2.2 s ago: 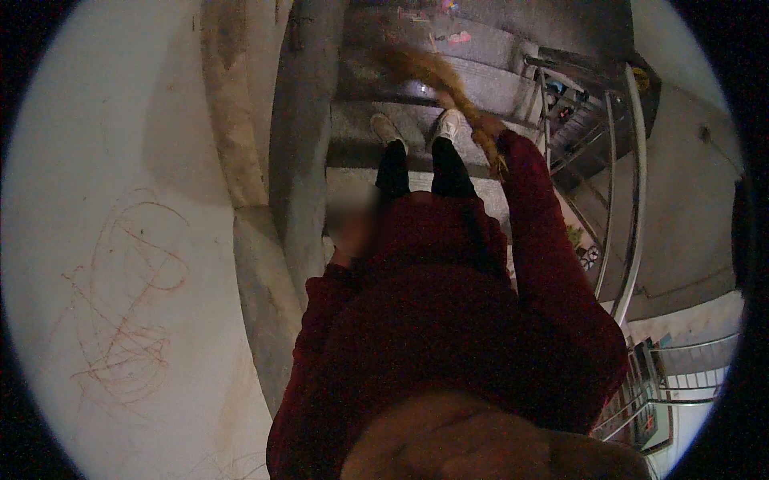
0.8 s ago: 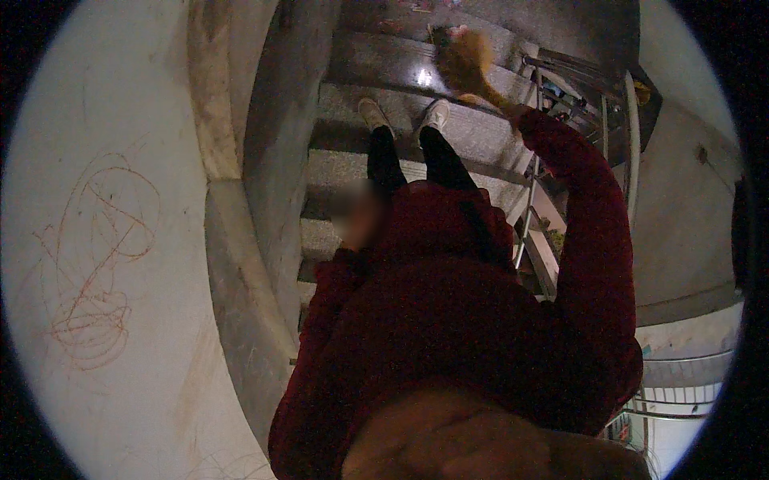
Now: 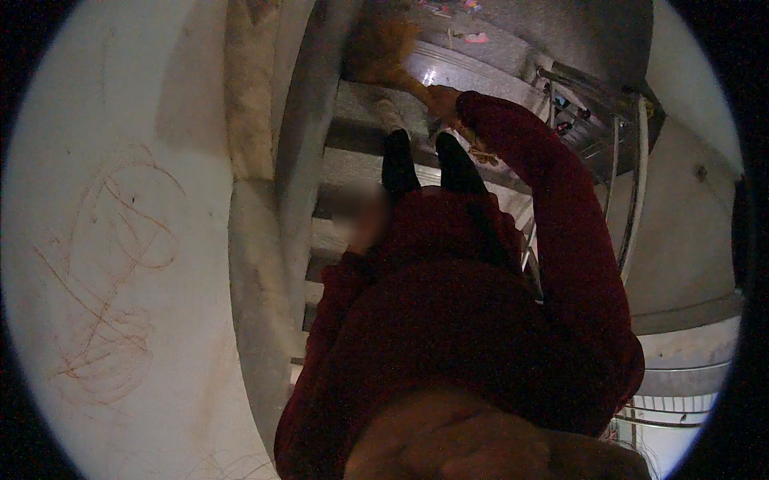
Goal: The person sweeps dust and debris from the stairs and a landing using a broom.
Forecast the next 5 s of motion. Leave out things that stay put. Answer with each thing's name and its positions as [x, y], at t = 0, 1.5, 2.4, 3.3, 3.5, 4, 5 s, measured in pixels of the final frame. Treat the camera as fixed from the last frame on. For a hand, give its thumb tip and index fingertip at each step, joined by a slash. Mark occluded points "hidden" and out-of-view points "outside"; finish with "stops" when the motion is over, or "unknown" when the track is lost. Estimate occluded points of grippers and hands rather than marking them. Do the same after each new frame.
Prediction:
straw hand broom: [404, 77] [486, 110] [567, 93] [548, 68] [534, 64] [491, 33] [434, 16]
left hand: [382, 208]/[381, 194] [395, 197]/[392, 185] [420, 152]/[419, 138] [380, 127]/[377, 117] [394, 131]/[392, 122] [414, 113]/[409, 104] [395, 109]/[393, 101]
right hand: [429, 112]/[425, 99] [501, 150]/[502, 155] [567, 165]/[569, 146] [559, 95]/[569, 99] [546, 93]/[548, 97] [519, 69]/[520, 65] [474, 47]/[466, 37]

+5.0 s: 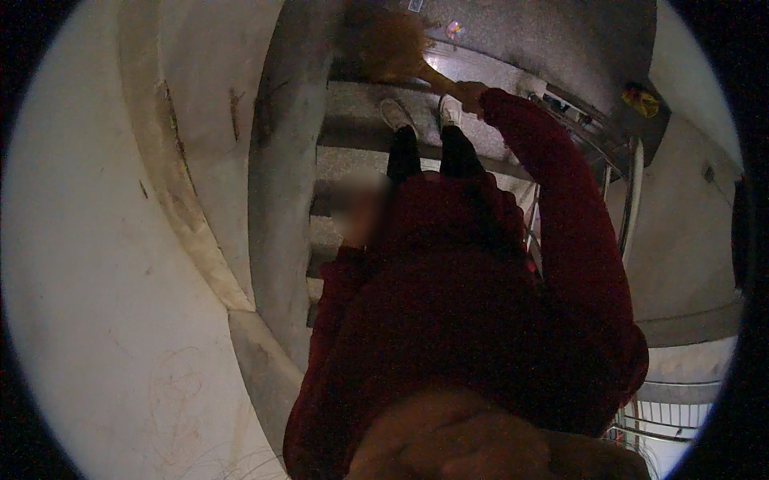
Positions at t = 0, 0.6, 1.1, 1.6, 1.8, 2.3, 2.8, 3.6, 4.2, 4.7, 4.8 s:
straw hand broom: [422, 70] [408, 78] [416, 96] [420, 77] [409, 99] [452, 87] [493, 82] [556, 107] [468, 80] [442, 74] [435, 85]
left hand: [376, 198]/[375, 186] [359, 205]/[361, 192] [361, 192]/[363, 181] [370, 203]/[367, 189] [375, 198]/[373, 186] [382, 198]/[379, 184] [391, 200]/[388, 186] [420, 192]/[418, 182] [414, 202]/[409, 190] [398, 209]/[395, 197] [395, 204]/[393, 194]
right hand: [467, 108]/[459, 93] [429, 107]/[430, 103] [444, 135]/[443, 128] [437, 130]/[437, 127] [429, 127]/[429, 125] [488, 130]/[486, 139] [511, 133]/[513, 140] [571, 163]/[576, 148] [502, 115]/[498, 101] [474, 115]/[474, 115] [461, 119]/[462, 117]

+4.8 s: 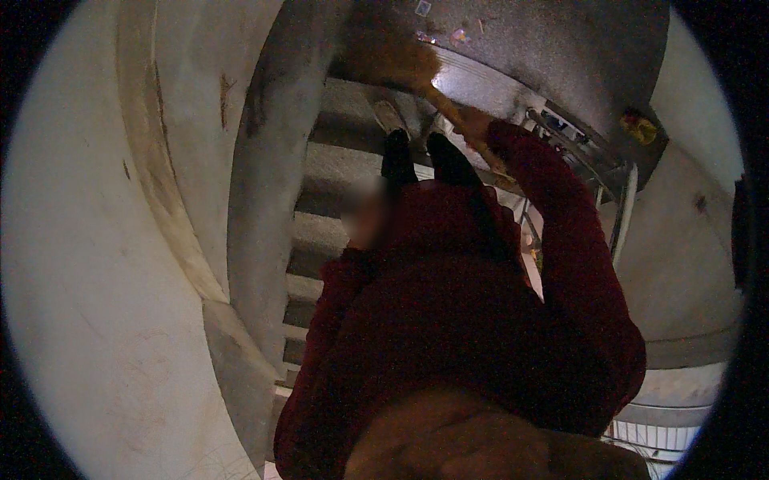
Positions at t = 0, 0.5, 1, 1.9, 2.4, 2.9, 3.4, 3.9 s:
straw hand broom: [427, 89] [425, 74] [463, 79] [522, 129] [534, 134] [518, 126] [518, 115] [527, 113]
left hand: [378, 205]/[377, 196] [370, 202]/[369, 188] [355, 196]/[360, 183] [414, 145]/[416, 133] [426, 148]/[425, 131] [405, 101]/[407, 87] outside [674, 39]/[679, 44]
right hand: [450, 124]/[451, 122] [438, 117]/[442, 123] [478, 111]/[476, 120] [503, 156]/[499, 159] [505, 160]/[505, 164] [499, 153]/[504, 156] [495, 127]/[498, 134] [499, 131]/[497, 138]

